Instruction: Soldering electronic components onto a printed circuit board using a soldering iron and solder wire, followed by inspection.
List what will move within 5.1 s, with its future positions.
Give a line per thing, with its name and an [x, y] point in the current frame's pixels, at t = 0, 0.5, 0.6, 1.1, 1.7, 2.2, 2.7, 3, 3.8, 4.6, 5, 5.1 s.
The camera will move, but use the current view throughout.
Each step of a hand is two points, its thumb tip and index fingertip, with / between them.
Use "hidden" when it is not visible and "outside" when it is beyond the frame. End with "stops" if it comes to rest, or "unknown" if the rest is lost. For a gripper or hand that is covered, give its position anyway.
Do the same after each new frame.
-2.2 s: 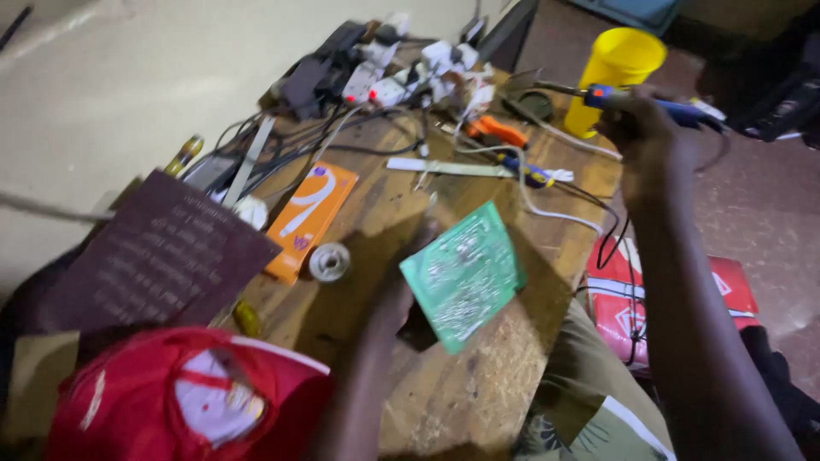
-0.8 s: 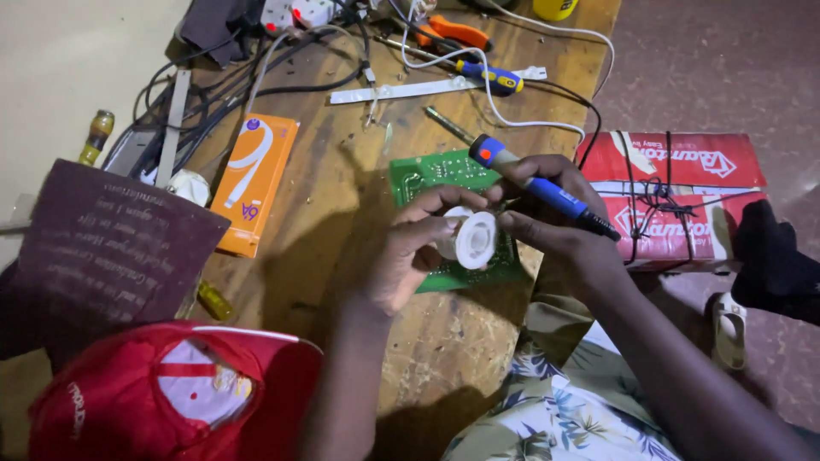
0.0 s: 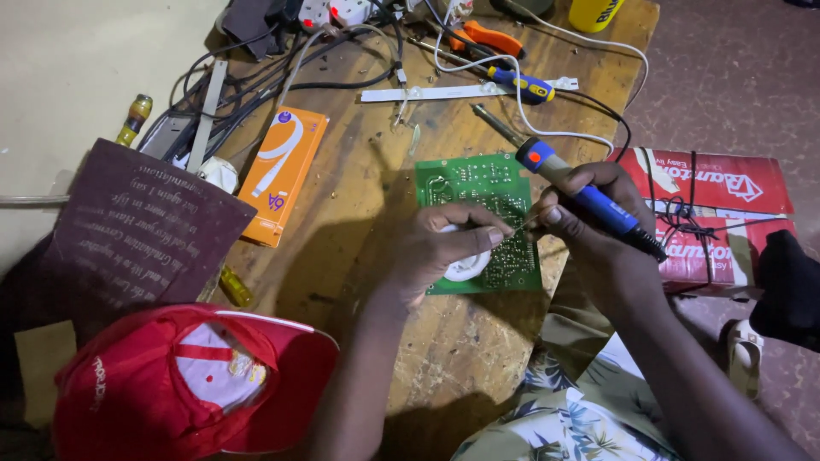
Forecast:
blue soldering iron: [564, 178] [573, 176] [564, 176] [601, 177] [606, 189] [590, 193] [586, 194] [588, 192] [587, 192] [585, 192] [582, 194] [594, 188]
white solder wire spool: [464, 254] [380, 221] [384, 222] [391, 228] [390, 220] [394, 219] [395, 218] [396, 219] [397, 219] [395, 219] stops
left hand: [502, 240]/[502, 229] [407, 205]/[404, 205] [415, 210]/[407, 206] [415, 212]/[412, 213] [419, 226]/[416, 228] [420, 226]/[418, 230] [422, 225]/[417, 229] [423, 227]/[421, 232] [431, 225]/[427, 230] [430, 224]/[429, 226] stops
right hand: [546, 205]/[569, 181] [554, 225]/[571, 185] [543, 238]/[564, 190] [613, 191]/[615, 182] [633, 183]/[609, 177] [614, 183]/[595, 178] [606, 187]/[590, 181] [610, 185]/[592, 179] [609, 184]/[590, 178] [604, 184]/[590, 178] [602, 186]/[587, 181] [620, 180]/[603, 178]

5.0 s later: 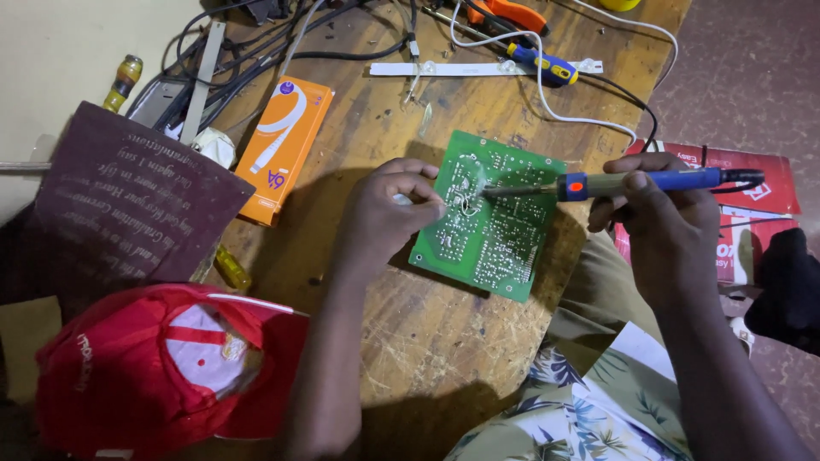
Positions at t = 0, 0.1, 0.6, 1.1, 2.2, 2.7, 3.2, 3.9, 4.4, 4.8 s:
blue soldering iron: [607, 184] [621, 179] [649, 177] [643, 178] [610, 185] [608, 185] [609, 186] [614, 186] stops
left hand: [442, 209]/[442, 208] [440, 209]/[438, 206] [430, 196]/[428, 196] [418, 180]/[418, 179] [440, 217]/[439, 219] [448, 215]/[446, 217] [448, 212]/[449, 216] [440, 206]/[438, 205] stops
right hand: [631, 177]/[614, 171] [650, 172]/[631, 169] [680, 171]/[664, 169] [670, 171]/[653, 169] [634, 176]/[611, 169] [634, 173]/[610, 169] [634, 175]/[611, 169] [638, 176]/[614, 172] [633, 177]/[610, 172] [640, 174]/[616, 170]

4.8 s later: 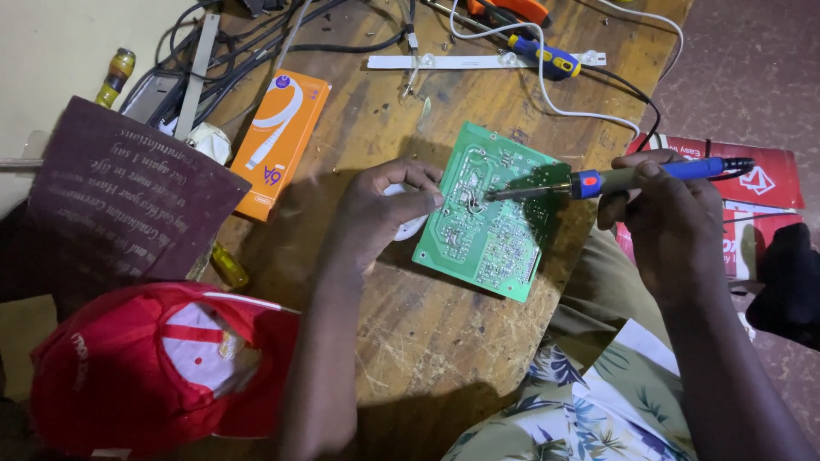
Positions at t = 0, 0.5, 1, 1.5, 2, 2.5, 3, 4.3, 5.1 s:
blue soldering iron: [619, 181] [621, 181] [651, 175] [653, 196] [677, 221] [660, 213] [656, 220] stops
left hand: [441, 200]/[437, 199] [440, 201]/[436, 201] [433, 191]/[432, 186] [419, 176]/[418, 183] [423, 191]/[425, 190] [422, 194]/[425, 191] [424, 193]/[428, 193] stops
right hand: [644, 169]/[619, 165] [644, 169]/[619, 167] [678, 163]/[676, 179] [701, 203]/[658, 179] [693, 229]/[668, 202] [669, 216]/[659, 199] [666, 219]/[659, 212] [667, 228]/[655, 217] [670, 228]/[656, 216]

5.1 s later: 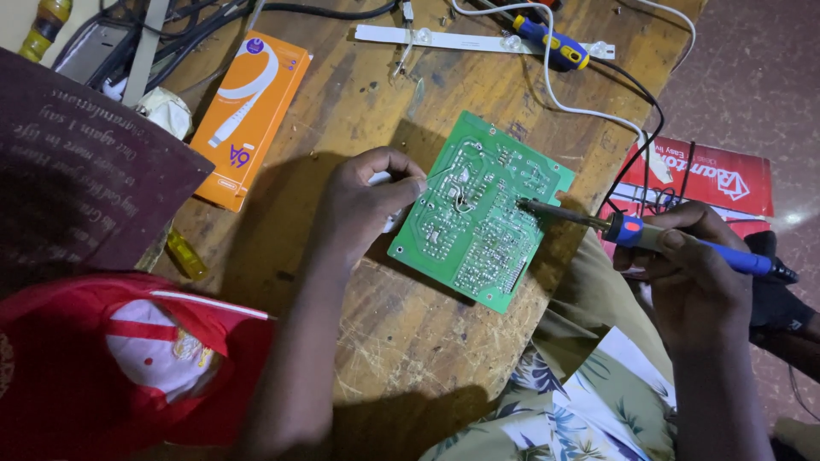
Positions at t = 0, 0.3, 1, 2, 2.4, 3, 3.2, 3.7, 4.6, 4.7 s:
blue soldering iron: [655, 238] [670, 243] [666, 249] stops
right hand: [671, 243]/[656, 228] [696, 245]/[674, 232] [685, 250]/[665, 238] [679, 255]/[660, 240] stops

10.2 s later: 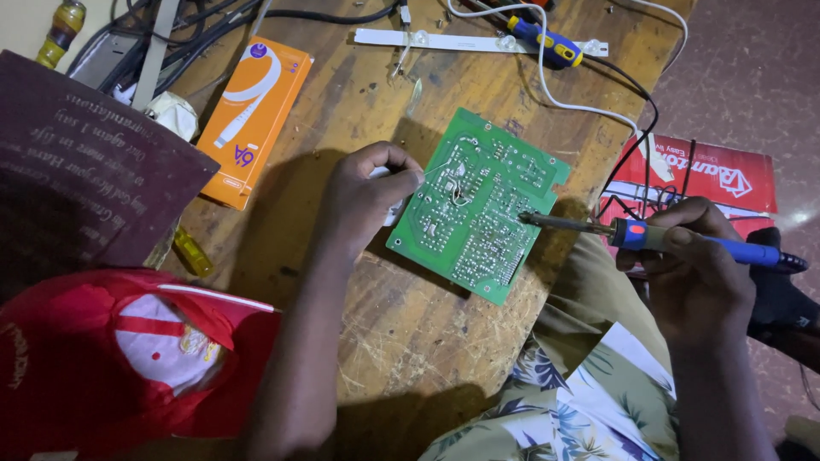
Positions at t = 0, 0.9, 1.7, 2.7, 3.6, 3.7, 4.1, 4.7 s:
right hand: [676, 238]/[664, 230] [675, 236]/[667, 233] [687, 219]/[667, 230] [681, 222]/[671, 233] [683, 221]/[675, 240] [682, 223]/[675, 234] [676, 221]/[660, 231] [675, 221]/[672, 232]

